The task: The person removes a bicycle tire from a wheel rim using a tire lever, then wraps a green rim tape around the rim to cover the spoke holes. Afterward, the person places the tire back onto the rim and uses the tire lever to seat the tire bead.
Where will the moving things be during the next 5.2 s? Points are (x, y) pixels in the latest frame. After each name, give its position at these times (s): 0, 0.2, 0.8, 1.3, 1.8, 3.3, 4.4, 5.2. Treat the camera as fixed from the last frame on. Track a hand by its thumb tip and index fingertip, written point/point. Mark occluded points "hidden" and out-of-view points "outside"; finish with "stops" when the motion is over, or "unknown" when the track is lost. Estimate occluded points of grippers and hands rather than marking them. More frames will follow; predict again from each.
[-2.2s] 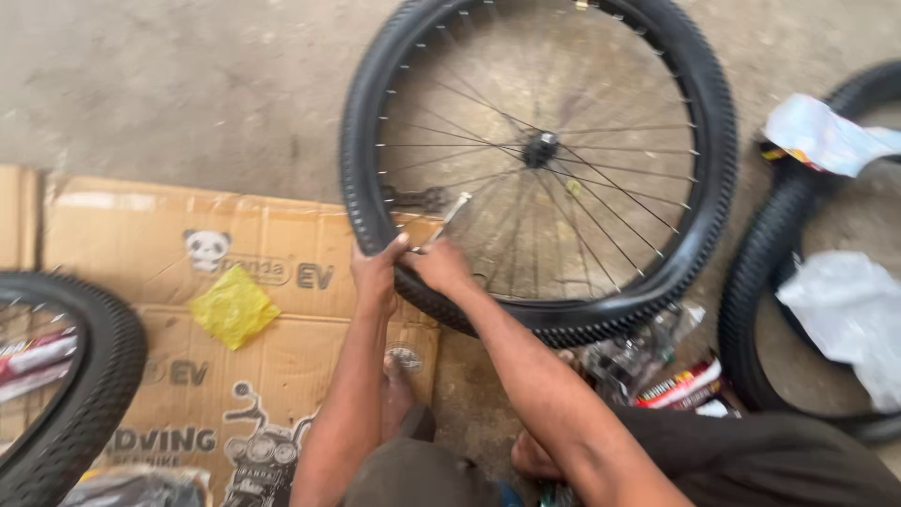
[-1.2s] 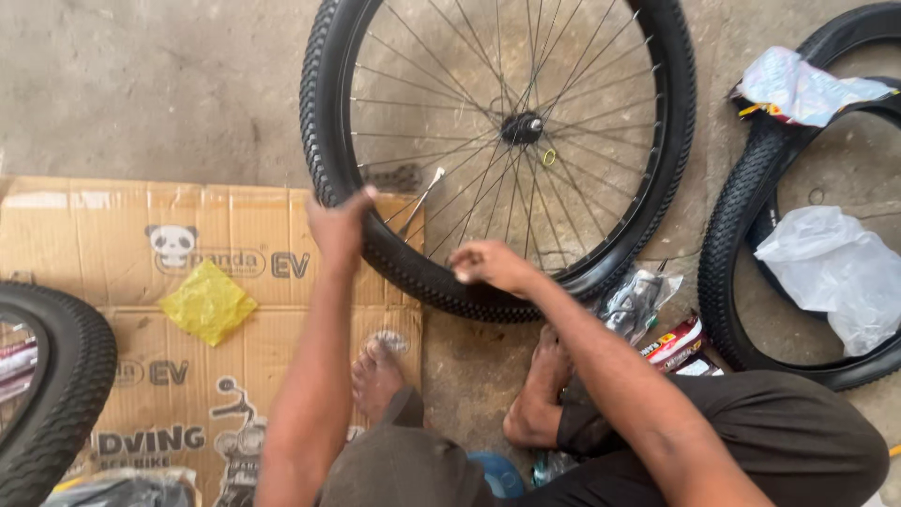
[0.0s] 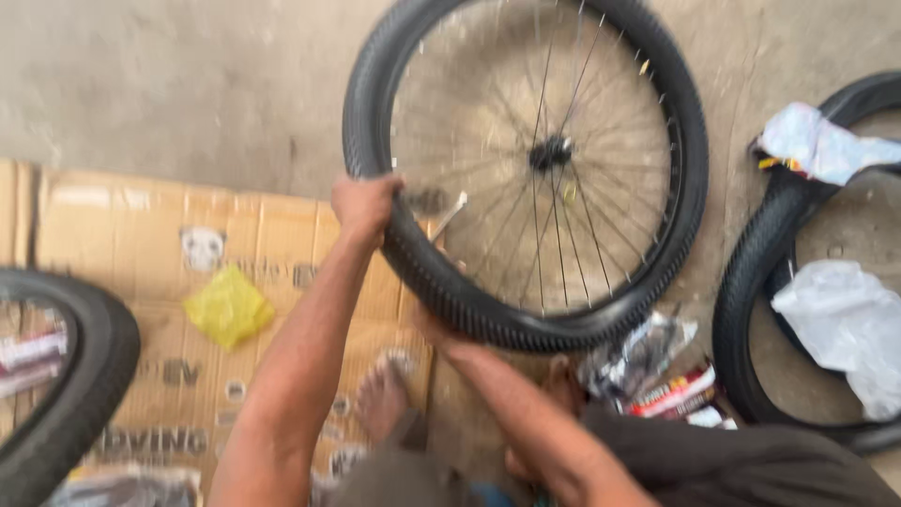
bicycle wheel with black knobby tire: (542, 155) (544, 145) (787, 157) (848, 310) (808, 300) (770, 309) (771, 250) (767, 257)
metal tire lever: (448, 218) (448, 218) (479, 295) (511, 272) (499, 271) (449, 273) (522, 260) (516, 287)
left hand: (398, 180)/(374, 184) (396, 155)/(380, 161) (617, 49)/outside (635, 245)/(590, 142) (587, 236)/(558, 170) (557, 276)/(537, 222) (555, 228)/(532, 191) (558, 249)/(536, 211)
right hand: (411, 276)/(416, 250) (415, 253)/(426, 217) (480, 298)/(481, 288) (510, 285)/(505, 277) (510, 265)/(494, 266) (432, 294)/(417, 283) (541, 290)/(533, 299) (516, 315)/(509, 324)

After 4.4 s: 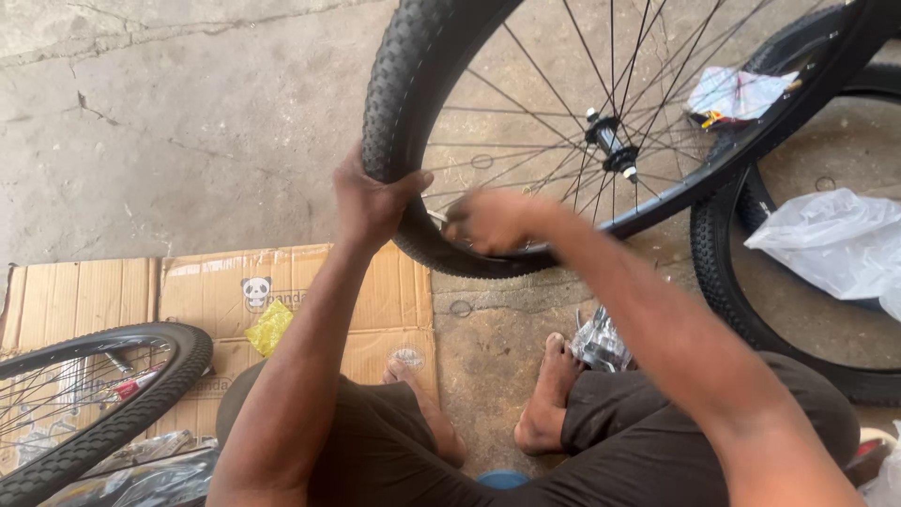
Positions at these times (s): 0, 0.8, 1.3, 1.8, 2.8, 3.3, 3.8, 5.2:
bicycle wheel with black knobby tire: (610, 144) (607, 150) (634, 170) (604, 140) (572, 131) (573, 135) (579, 136) (576, 148)
metal tire lever: (442, 217) (433, 236) (447, 241) (458, 245) (412, 183) (394, 187) (363, 203) (363, 222)
left hand: (421, 173)/(400, 153) (427, 188)/(407, 166) (452, 207)/(436, 181) (425, 160)/(387, 136) (391, 169)/(351, 128) (388, 172)/(355, 134) (391, 171)/(371, 134) (415, 169)/(387, 132)
right hand: (450, 232)/(456, 245) (424, 250)/(426, 262) (460, 267)/(454, 277) (440, 239)/(445, 247) (424, 207)/(414, 206) (407, 210)/(397, 216) (349, 204)/(339, 206) (372, 233)/(366, 239)

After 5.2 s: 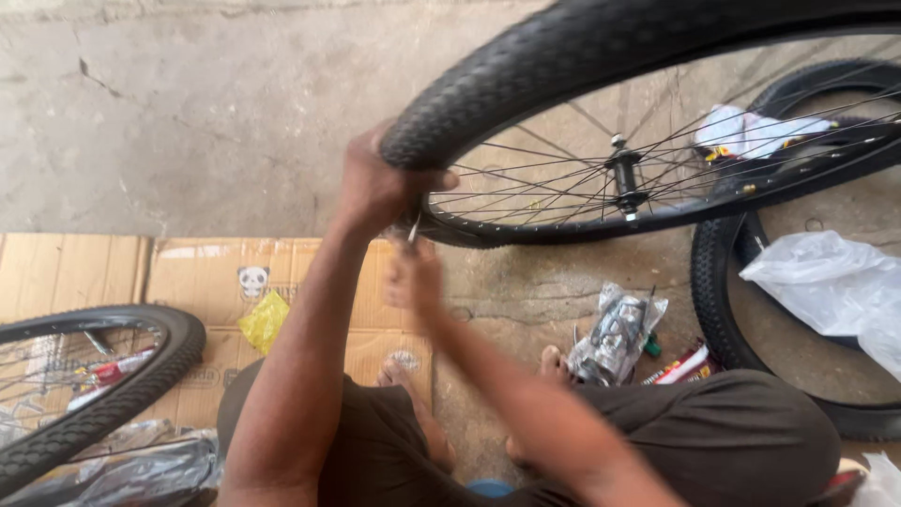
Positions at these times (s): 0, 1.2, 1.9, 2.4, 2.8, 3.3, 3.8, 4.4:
bicycle wheel with black knobby tire: (624, 176) (632, 196) (629, 165) (635, 163) (635, 161) (564, 194) (543, 192) (455, 197)
metal tire lever: (414, 231) (452, 221) (451, 279) (493, 323) stops
left hand: (460, 181)/(432, 141) (463, 199)/(425, 155) (479, 190)/(440, 148) (480, 192)/(440, 155) (480, 187)/(438, 161) (509, 154)/(453, 52) (220, 56)/(200, 1) (247, 64)/(247, 67)
right hand: (396, 239)/(389, 244) (469, 243)/(465, 245) (443, 286)/(447, 293) (461, 264)/(484, 236) (474, 264)/(490, 236) (745, 194)/(763, 188) outside outside

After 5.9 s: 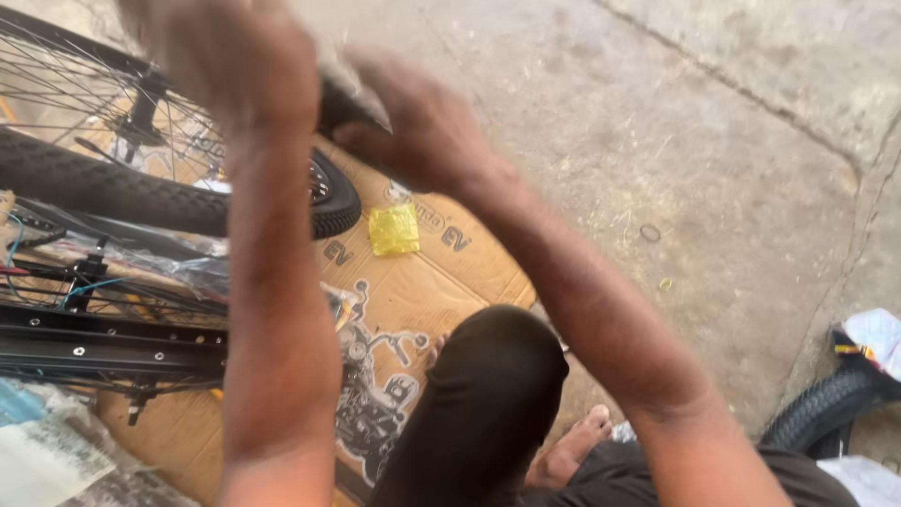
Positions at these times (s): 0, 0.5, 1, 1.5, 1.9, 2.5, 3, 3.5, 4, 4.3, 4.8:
bicycle wheel with black knobby tire: (141, 106) (284, 117) stops
bare spoked bicycle wheel rim: (134, 369) (134, 369) (15, 370) (66, 345) (146, 349) outside (746, 129) (652, 220) (645, 245) stops
green rim tape: (686, 466) (686, 466) (686, 466) (686, 466) (686, 466) (686, 466) (686, 466) (686, 466) (733, 431) (770, 404) (854, 341)
left hand: outside (231, 193)/(196, 165) (96, 389)/(75, 395) (97, 374)/(122, 370) (138, 396)/(146, 399) (36, 345)/(33, 330) (811, 84)/(845, 72) (666, 250)/(670, 232) (680, 346)/(688, 332) (712, 378)/(723, 363) (867, 403)/(895, 340)
right hand: (349, 135)/(360, 68) (281, 246)/(295, 229) (182, 374)/(113, 312) (212, 405)/(132, 386) (248, 369)/(160, 344) (474, 304)/(549, 258) (843, 345)/(809, 333) (691, 358)/(680, 360) (739, 471)/(752, 464) (689, 451)/(692, 451) (867, 369)/(867, 362)

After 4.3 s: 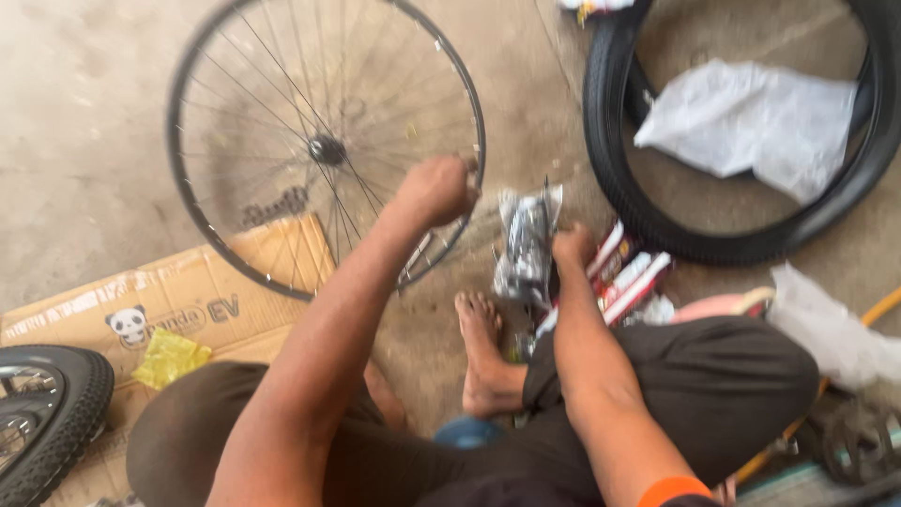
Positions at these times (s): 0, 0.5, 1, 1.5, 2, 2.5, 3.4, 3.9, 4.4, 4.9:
green rim tape: (527, 171) (476, 78) (184, 139) (201, 79) (250, 136) (325, 88) (134, 220) (114, 187) (58, 273) (243, 122)
green rim tape: hidden hidden hidden hidden hidden hidden (496, 89) (569, 15) (509, 114) outside
left hand: (475, 194)/(475, 169) (491, 156)/(453, 72) (219, 180)/(171, 103) (136, 100)/(131, 84) (231, 127)/(234, 120) (284, 169)/(281, 151) outside outside outside (257, 107)/(268, 96)
right hand: (557, 226)/(562, 220) (498, 97)/(501, 84) (222, 150)/(234, 146) outside (253, 100)/(252, 93) outside outside outside unknown

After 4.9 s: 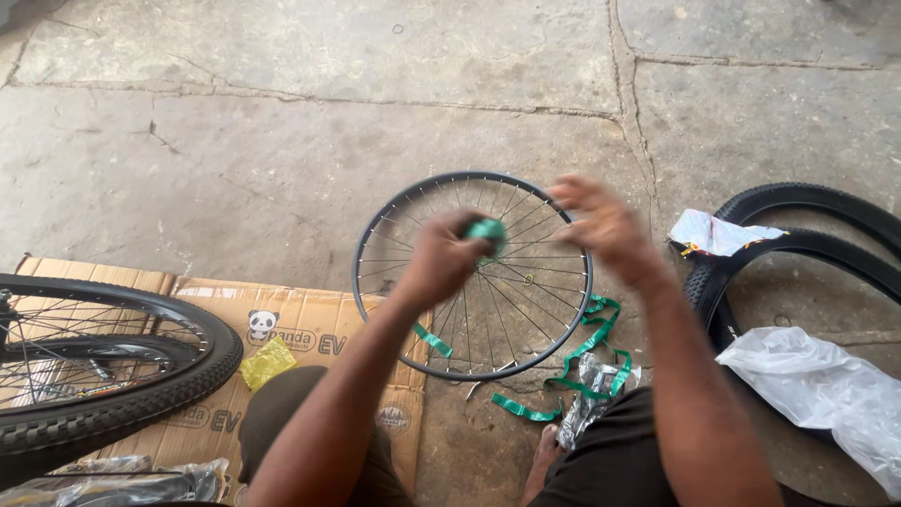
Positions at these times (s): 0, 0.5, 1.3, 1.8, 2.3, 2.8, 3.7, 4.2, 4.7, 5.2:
green rim tape: (483, 237) (390, 225) (492, 300) (499, 259) (485, 241) (503, 243) (523, 249) (491, 246) (503, 275) (505, 239)
left hand: (492, 232)/(497, 229) (140, 181)/(185, 154) (504, 241)/(508, 230) (491, 238)/(488, 238) (435, 220)/(433, 214) (431, 213)/(434, 202) (504, 258)/(515, 247) (445, 216)/(437, 214) (514, 250)/(516, 247) (461, 221)/(455, 222)
right hand: (564, 236)/(571, 183) (498, 271)/(500, 260) (503, 259)/(491, 207) (536, 228)/(524, 216) (543, 234)/(542, 218) (568, 196)/(578, 194) (551, 193)/(543, 194) (555, 239)/(541, 226) (533, 227)/(523, 220) (572, 213)/(569, 199)

